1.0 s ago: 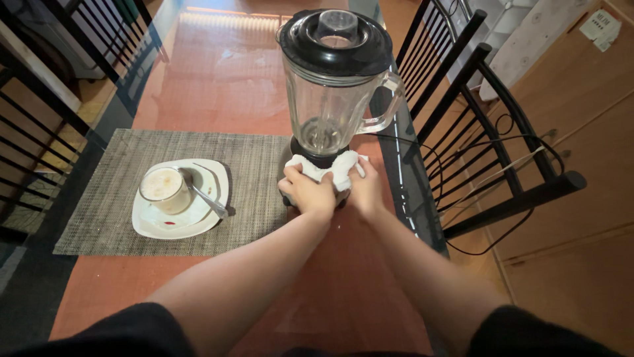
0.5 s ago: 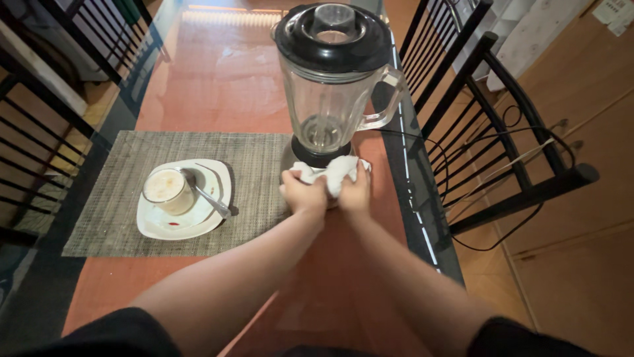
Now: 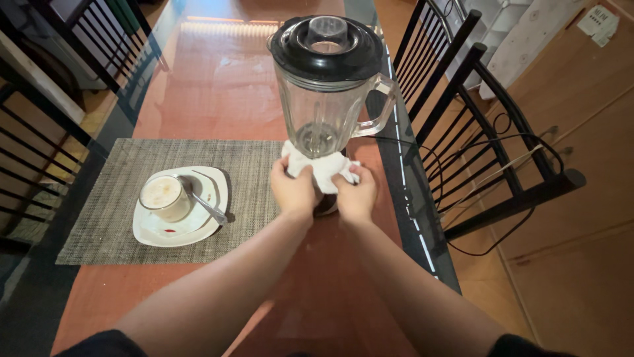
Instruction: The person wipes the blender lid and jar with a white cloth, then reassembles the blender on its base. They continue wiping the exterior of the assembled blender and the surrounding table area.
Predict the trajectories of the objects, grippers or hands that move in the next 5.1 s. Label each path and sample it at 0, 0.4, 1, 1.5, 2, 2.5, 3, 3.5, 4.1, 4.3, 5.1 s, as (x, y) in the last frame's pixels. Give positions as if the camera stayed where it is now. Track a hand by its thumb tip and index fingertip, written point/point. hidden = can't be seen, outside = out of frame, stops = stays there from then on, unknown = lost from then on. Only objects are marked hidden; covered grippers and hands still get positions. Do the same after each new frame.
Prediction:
white cloth: (323, 169) (316, 141) (314, 140) (317, 137) (312, 114) (290, 91) (271, 57) (244, 45) outside (345, 3) (349, 6)
left hand: (309, 169)/(292, 160) (293, 145)/(276, 123) (292, 139)/(270, 107) (296, 133)/(273, 107) (289, 117)/(266, 79) (280, 108)/(265, 75) (258, 83)/(259, 57) (235, 20)/(228, 0) (294, 8)/outside (317, 43)/(324, 13) (317, 39)/(325, 18)
right hand: (334, 175)/(347, 166) (332, 146)/(348, 128) (332, 145)/(347, 125) (335, 140)/(351, 124) (339, 130)/(356, 113) (320, 117)/(307, 94) (269, 83)/(280, 54) (220, 27)/outside outside (342, 12)/outside (343, 10)/outside

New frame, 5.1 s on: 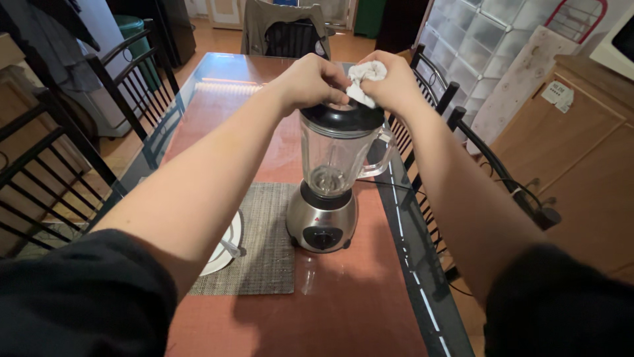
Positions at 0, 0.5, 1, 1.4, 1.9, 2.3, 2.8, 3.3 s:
white cloth: (365, 80) (375, 110) (363, 125) (353, 113) (297, 104) (330, 67) (381, 83) (401, 127)
left hand: (343, 102)/(348, 88) (344, 104)/(350, 91) (331, 78)/(338, 73) (328, 141)/(330, 112) (291, 110)/(280, 84) (320, 69)/(322, 51) (368, 76)/(375, 62) (386, 139)/(400, 123)
right hand: (361, 83)/(357, 69) (375, 111)/(378, 92) (365, 132)/(364, 114) (348, 124)/(362, 89) (290, 102)/(285, 78) (320, 61)/(324, 58) (370, 78)/(372, 61) (392, 140)/(404, 117)

